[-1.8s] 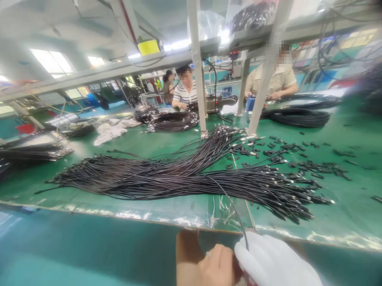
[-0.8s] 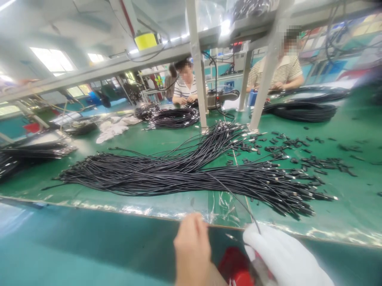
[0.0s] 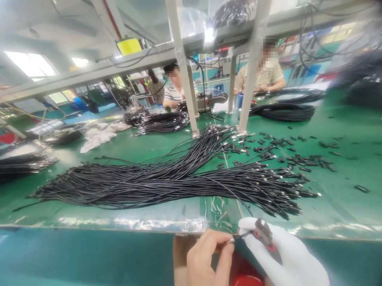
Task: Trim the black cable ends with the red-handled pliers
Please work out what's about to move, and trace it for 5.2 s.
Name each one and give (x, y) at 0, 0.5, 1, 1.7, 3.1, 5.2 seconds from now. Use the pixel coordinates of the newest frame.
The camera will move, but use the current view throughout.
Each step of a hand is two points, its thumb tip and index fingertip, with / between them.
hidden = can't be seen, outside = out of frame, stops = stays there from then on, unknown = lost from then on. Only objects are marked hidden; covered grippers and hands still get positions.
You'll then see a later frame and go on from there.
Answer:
red-handled pliers: (264, 236) (267, 229) (243, 235) (236, 232) (240, 210) hidden
black cable: (240, 235) (240, 207) (225, 196) (222, 194) (219, 194) hidden
left hand: (224, 243)/(234, 245) (218, 240)/(230, 244) (220, 241)/(228, 243) (218, 242)/(225, 243) (211, 239)/(218, 237) unknown
right hand: (249, 236)/(242, 223) (277, 222)/(260, 204) (254, 210)/(242, 211) (245, 207)/(242, 214) (245, 206)/(238, 206) unknown

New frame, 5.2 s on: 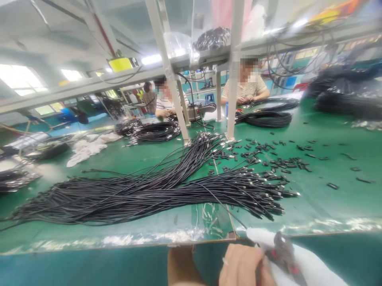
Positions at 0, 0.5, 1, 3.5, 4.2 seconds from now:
red-handled pliers: hidden (302, 235) hidden (325, 176) (317, 233)
black cable: hidden (232, 208) (217, 204) hidden hidden

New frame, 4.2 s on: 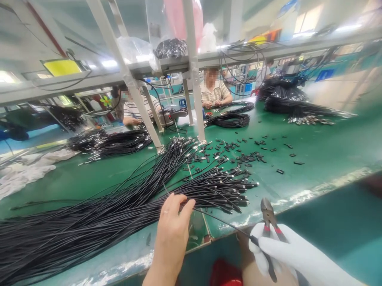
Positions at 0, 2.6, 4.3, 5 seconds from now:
red-handled pliers: (270, 220) (225, 253) (243, 190) (214, 249)
black cable: (212, 217) hidden (162, 224) (179, 222)
right hand: (252, 238)/(253, 250) (239, 248)/(235, 247) (238, 188)/(236, 185) (227, 228)/(213, 214)

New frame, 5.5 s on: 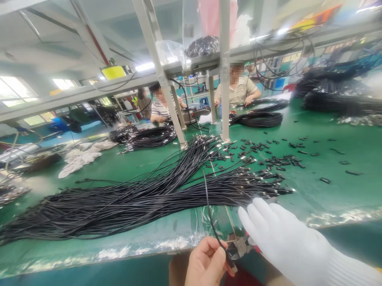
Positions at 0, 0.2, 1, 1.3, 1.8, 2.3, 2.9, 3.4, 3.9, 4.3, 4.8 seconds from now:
red-handled pliers: (244, 246) (241, 245) (239, 248) (251, 254) (251, 251) (247, 244) (243, 243) (242, 240) (246, 239) (248, 239) (250, 242)
black cable: (207, 209) (207, 208) (207, 212) (203, 209) (201, 204) (195, 198) (198, 197) (194, 199) (195, 200) (196, 201) (191, 201)
right hand: (258, 228)/(243, 214) (258, 226)/(252, 224) (260, 228)/(262, 241) (244, 232)/(247, 230) (261, 249)/(262, 248) (252, 241)/(264, 237) (244, 238)/(260, 243) (247, 234)/(259, 243) unknown

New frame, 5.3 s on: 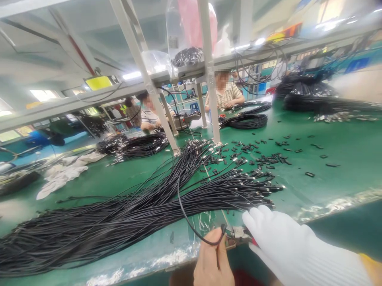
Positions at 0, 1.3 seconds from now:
red-handled pliers: (243, 234) (247, 243)
right hand: (259, 231)/(252, 229) (260, 235)/(263, 241)

